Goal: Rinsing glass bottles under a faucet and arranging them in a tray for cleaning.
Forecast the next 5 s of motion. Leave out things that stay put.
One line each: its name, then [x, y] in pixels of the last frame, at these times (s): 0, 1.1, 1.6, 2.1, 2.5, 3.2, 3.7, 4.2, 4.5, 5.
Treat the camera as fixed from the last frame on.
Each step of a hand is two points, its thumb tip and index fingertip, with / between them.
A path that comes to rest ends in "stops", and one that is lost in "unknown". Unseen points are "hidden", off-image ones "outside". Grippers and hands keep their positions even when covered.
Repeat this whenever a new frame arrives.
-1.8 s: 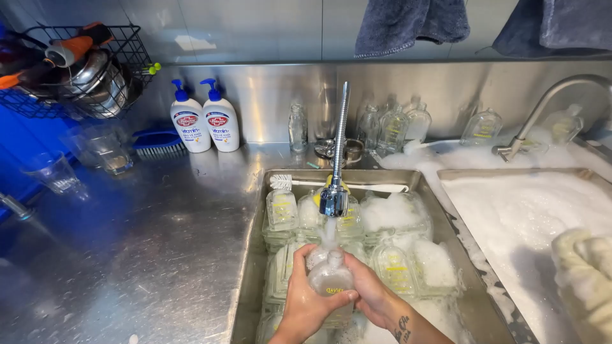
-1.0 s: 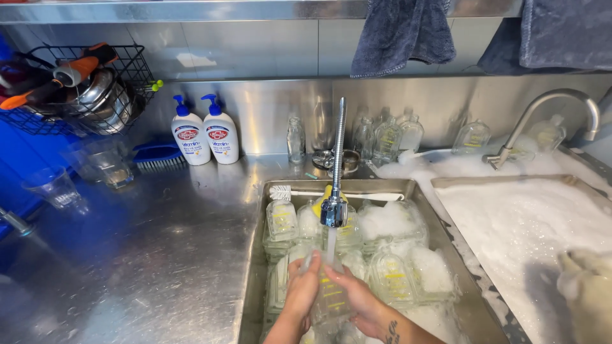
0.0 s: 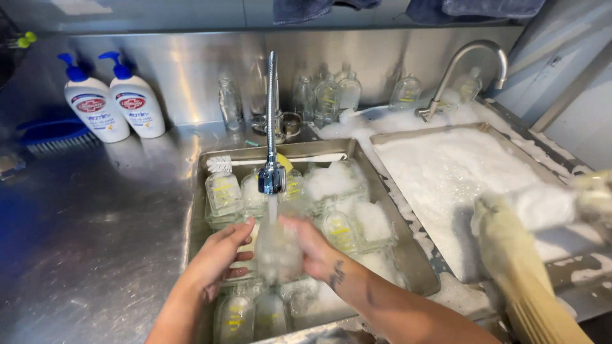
left hand: [250, 219]/[257, 229] [268, 218]/[272, 226] [287, 222]/[275, 211] [292, 262]/[259, 222] [295, 269]/[267, 224] [288, 267]/[265, 231] [288, 267]/[267, 234] [288, 268]/[267, 234] [281, 257]/[258, 228] [282, 255]/[262, 229]
right hand: [278, 217]/[272, 229] [332, 240]/[336, 216] [325, 240]/[335, 224] [320, 231]/[327, 219] [330, 228]/[325, 214] [350, 200]/[350, 192] [354, 199]/[357, 194] [349, 203]/[351, 197] [350, 204]/[352, 198] [359, 190]/[359, 188]

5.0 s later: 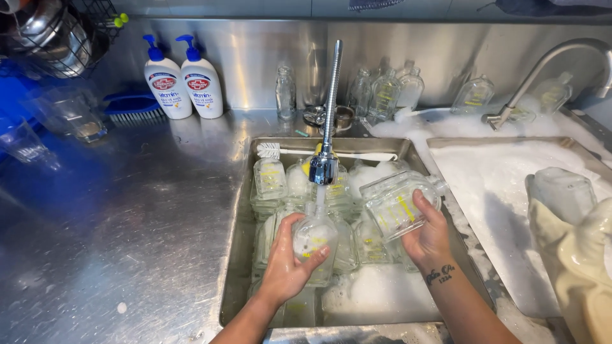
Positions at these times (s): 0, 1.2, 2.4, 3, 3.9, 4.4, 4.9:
left hand: [326, 248]/[306, 220] [323, 247]/[303, 220] [248, 235]/[306, 203] [265, 230]/[320, 203] [268, 234]/[327, 210] [270, 229]/[328, 212] [274, 224]/[329, 216]
right hand: [413, 193]/[412, 191] [409, 198]/[411, 192] [312, 277]/[321, 223] [315, 281]/[320, 223] [314, 284]/[320, 239] [313, 283]/[317, 228] [316, 281]/[316, 235]

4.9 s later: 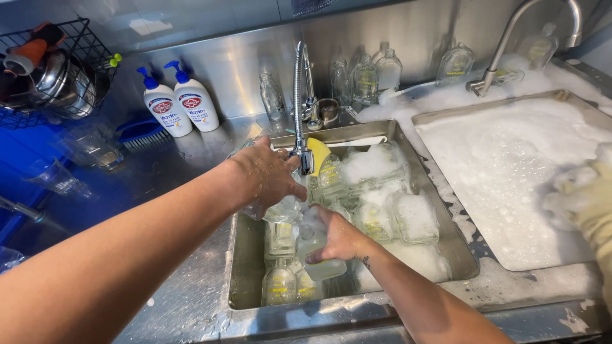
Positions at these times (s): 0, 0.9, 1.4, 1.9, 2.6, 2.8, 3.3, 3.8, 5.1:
left hand: [253, 213]/[305, 201] [264, 206]/[306, 194] [234, 222]/[253, 205] [237, 230]/[258, 205] [240, 237]/[275, 208] [238, 239]/[273, 211] [237, 244]/[272, 215] [238, 261]/[272, 224] [180, 194]/[198, 180]
right hand: [307, 260]/[305, 221] [301, 263]/[303, 215] [301, 258]/[300, 214] [312, 263]/[312, 228] [305, 242]/[316, 200] [303, 243]/[316, 201] [305, 242]/[317, 200] [303, 244]/[314, 204] [292, 210]/[296, 195]

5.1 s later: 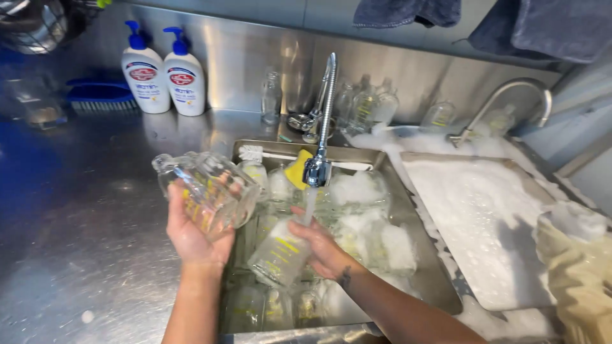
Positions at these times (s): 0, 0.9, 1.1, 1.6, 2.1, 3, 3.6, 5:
left hand: [175, 184]/[199, 172] [321, 267]/[305, 229] [320, 265]/[307, 229] [319, 259]/[305, 225] [318, 262]/[306, 227] [319, 268]/[309, 232] [320, 268]/[310, 231] [318, 271]/[304, 237]
right hand: [291, 224]/[290, 209] [448, 181]/[417, 174] [452, 200]/[431, 188] [409, 138]/[399, 126] [410, 124]/[394, 108] [407, 140]/[372, 131] [425, 147]/[405, 138] [428, 186]/[409, 175]

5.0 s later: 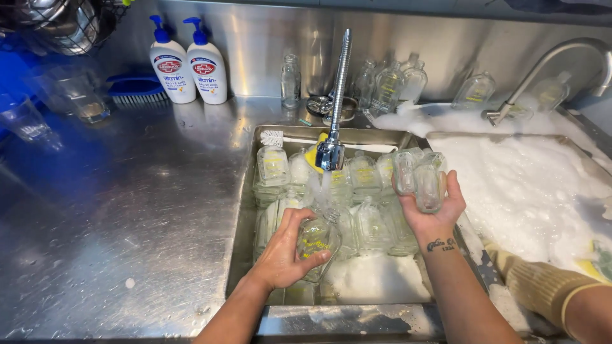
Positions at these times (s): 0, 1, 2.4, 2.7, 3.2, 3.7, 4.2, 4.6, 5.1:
left hand: [328, 253]/[316, 220] [328, 253]/[315, 221] [327, 240]/[311, 208] [328, 243]/[311, 210] [326, 240]/[310, 209] [326, 241]/[309, 209] [325, 241]/[310, 209] [326, 241]/[310, 208] [332, 252]/[319, 216]
right hand: [450, 168]/[430, 158] [450, 172]/[421, 162] [437, 166]/[408, 165] stops

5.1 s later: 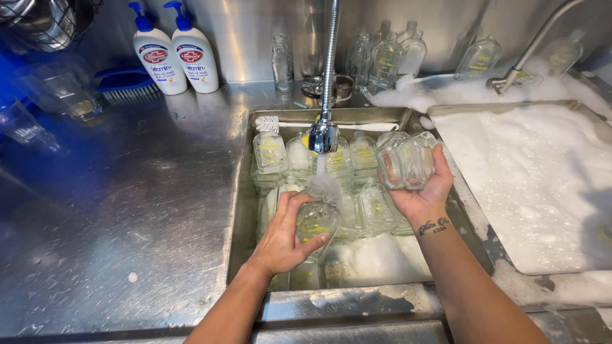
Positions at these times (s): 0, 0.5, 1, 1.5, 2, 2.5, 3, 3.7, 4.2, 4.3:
left hand: [328, 238]/[313, 202] [332, 217]/[349, 188] [254, 200]/[303, 171] [263, 190]/[316, 170] [266, 191]/[312, 172] [272, 187]/[312, 171] stops
right hand: [436, 145]/[408, 143] [428, 145]/[406, 139] [321, 238]/[324, 180] [315, 237]/[316, 196] [313, 239]/[314, 192] [313, 236]/[314, 189] [308, 240]/[311, 194] stops

